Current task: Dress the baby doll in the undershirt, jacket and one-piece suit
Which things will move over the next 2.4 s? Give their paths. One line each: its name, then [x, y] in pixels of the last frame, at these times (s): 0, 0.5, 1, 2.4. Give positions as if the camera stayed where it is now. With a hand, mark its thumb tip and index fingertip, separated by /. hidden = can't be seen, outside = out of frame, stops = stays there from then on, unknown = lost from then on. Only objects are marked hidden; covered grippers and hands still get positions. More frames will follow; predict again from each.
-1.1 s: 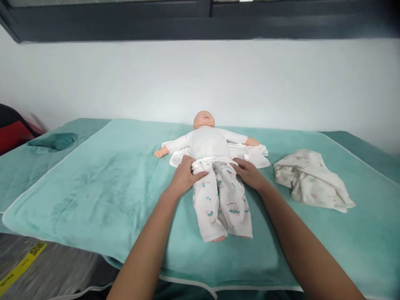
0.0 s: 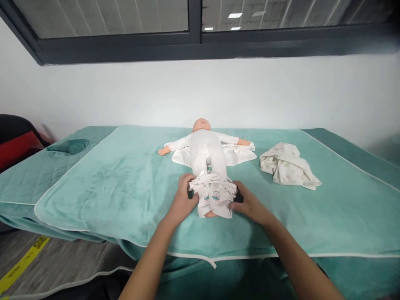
white pants with teal prints: [213, 193] [217, 191] [215, 198] [176, 190]
left hand: [199, 194]/[197, 179] [211, 205]/[211, 179] [206, 200]/[207, 183] [151, 124]/[148, 121]
right hand: [227, 204]/[227, 188] [224, 207]/[229, 189] [224, 201]/[229, 200] [168, 164]/[173, 157]

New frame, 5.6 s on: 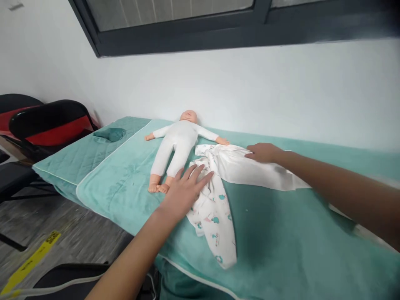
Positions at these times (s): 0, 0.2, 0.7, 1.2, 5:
white pants with teal prints: [211, 210] [223, 212] [235, 223] [231, 217] hidden
white baby undershirt: [253, 168] [286, 176] [273, 194] [276, 199] hidden
left hand: [193, 188]/[212, 174] [217, 192]/[233, 169] [236, 181]/[240, 177] [218, 200]/[236, 195] unknown
right hand: [245, 154]/[248, 154] [242, 183]/[239, 182] [300, 214]/[290, 210] [261, 219]/[259, 213] [345, 222]/[338, 211]

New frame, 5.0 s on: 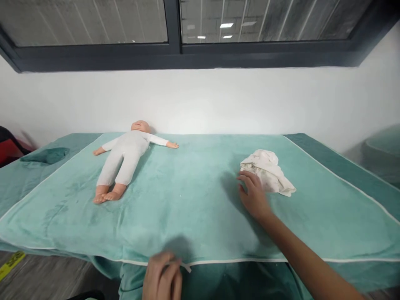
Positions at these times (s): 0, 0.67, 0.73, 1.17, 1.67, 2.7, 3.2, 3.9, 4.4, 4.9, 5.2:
cream patterned baby jacket: [269, 171] [274, 170] [271, 170] [286, 161] [302, 145] [200, 178] [184, 163] [195, 194] [196, 188] [197, 172] [197, 171]
right hand: [241, 186]/[237, 180] [278, 160]/[280, 152] [274, 161]/[274, 156] [298, 131]/[296, 132] [339, 99]/[335, 102] [193, 147]/[193, 149] [226, 140]/[218, 140] [219, 171]/[214, 168] [203, 168]/[206, 166] [209, 162]/[210, 144] [203, 156]/[211, 146]

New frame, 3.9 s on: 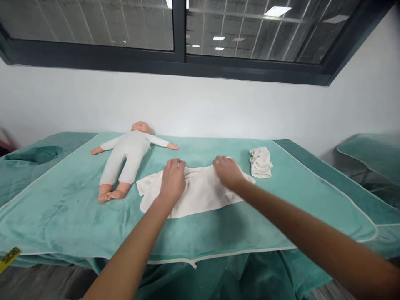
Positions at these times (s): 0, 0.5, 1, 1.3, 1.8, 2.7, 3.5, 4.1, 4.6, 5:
cream patterned baby jacket: [200, 190] [199, 186] [199, 171] [198, 170] [200, 169] [199, 167] [201, 168] stops
left hand: [178, 173]/[185, 164] [186, 171]/[185, 167] [187, 158]/[182, 151] [190, 157]/[185, 152] [188, 156]/[184, 154] [191, 164]/[186, 158] [190, 176]/[187, 168] stops
right hand: [222, 169]/[217, 167] [205, 167]/[207, 165] [210, 162]/[212, 145] [205, 156]/[212, 148] [209, 155]/[213, 149] [204, 163]/[207, 156] [222, 184]/[220, 185] [225, 188]/[224, 191] [217, 183]/[221, 188] [194, 169]/[195, 162]

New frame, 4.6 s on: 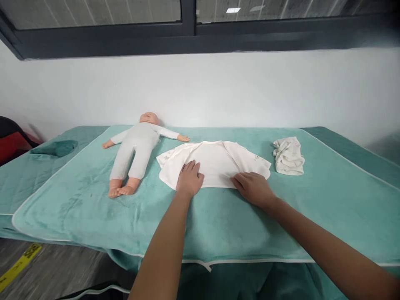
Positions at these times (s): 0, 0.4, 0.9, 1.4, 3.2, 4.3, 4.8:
baby doll: [141, 140] [141, 140] [141, 140] [141, 140] [139, 141] [214, 161] [214, 160]
left hand: [199, 174]/[200, 164] [199, 174]/[200, 164] [199, 174]/[201, 165] [204, 183]/[204, 186] [144, 162]/[137, 157] [224, 194]/[218, 181] [195, 176]/[198, 172]
right hand: [233, 180]/[238, 186] [206, 164]/[206, 155] [205, 167]/[209, 156] [208, 172]/[209, 161] [143, 122]/[147, 125] [212, 131]/[219, 129] [204, 135]/[208, 126]

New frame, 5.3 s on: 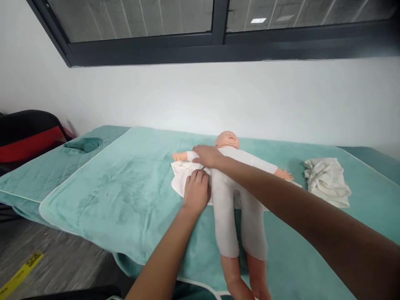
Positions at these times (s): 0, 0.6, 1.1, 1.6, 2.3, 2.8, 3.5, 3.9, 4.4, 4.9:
baby doll: [234, 177] [238, 176] [244, 178] [244, 178] [242, 176] [242, 173] [231, 169] [231, 169] [232, 167] [217, 167]
cream patterned baby jacket: [211, 183] [211, 183] [212, 182] [212, 183] [214, 180] [212, 181] [263, 185] [237, 179] [264, 186] [251, 187]
left hand: [206, 184]/[209, 177] [184, 166]/[187, 164] [186, 164]/[189, 165] [198, 167]/[200, 168] [203, 167]/[200, 162] [207, 163]/[204, 160] [219, 151]/[220, 151] [245, 152]/[247, 148] [240, 149]/[239, 143] [252, 162]/[255, 158]
right hand: [193, 161]/[195, 156] [194, 161]/[201, 161] [201, 161]/[209, 159] [198, 157]/[207, 157] [239, 149]/[239, 150] [263, 162]/[263, 165] [247, 166]/[248, 155] [246, 166]/[247, 155] [247, 165]/[248, 163] [242, 171]/[235, 167]

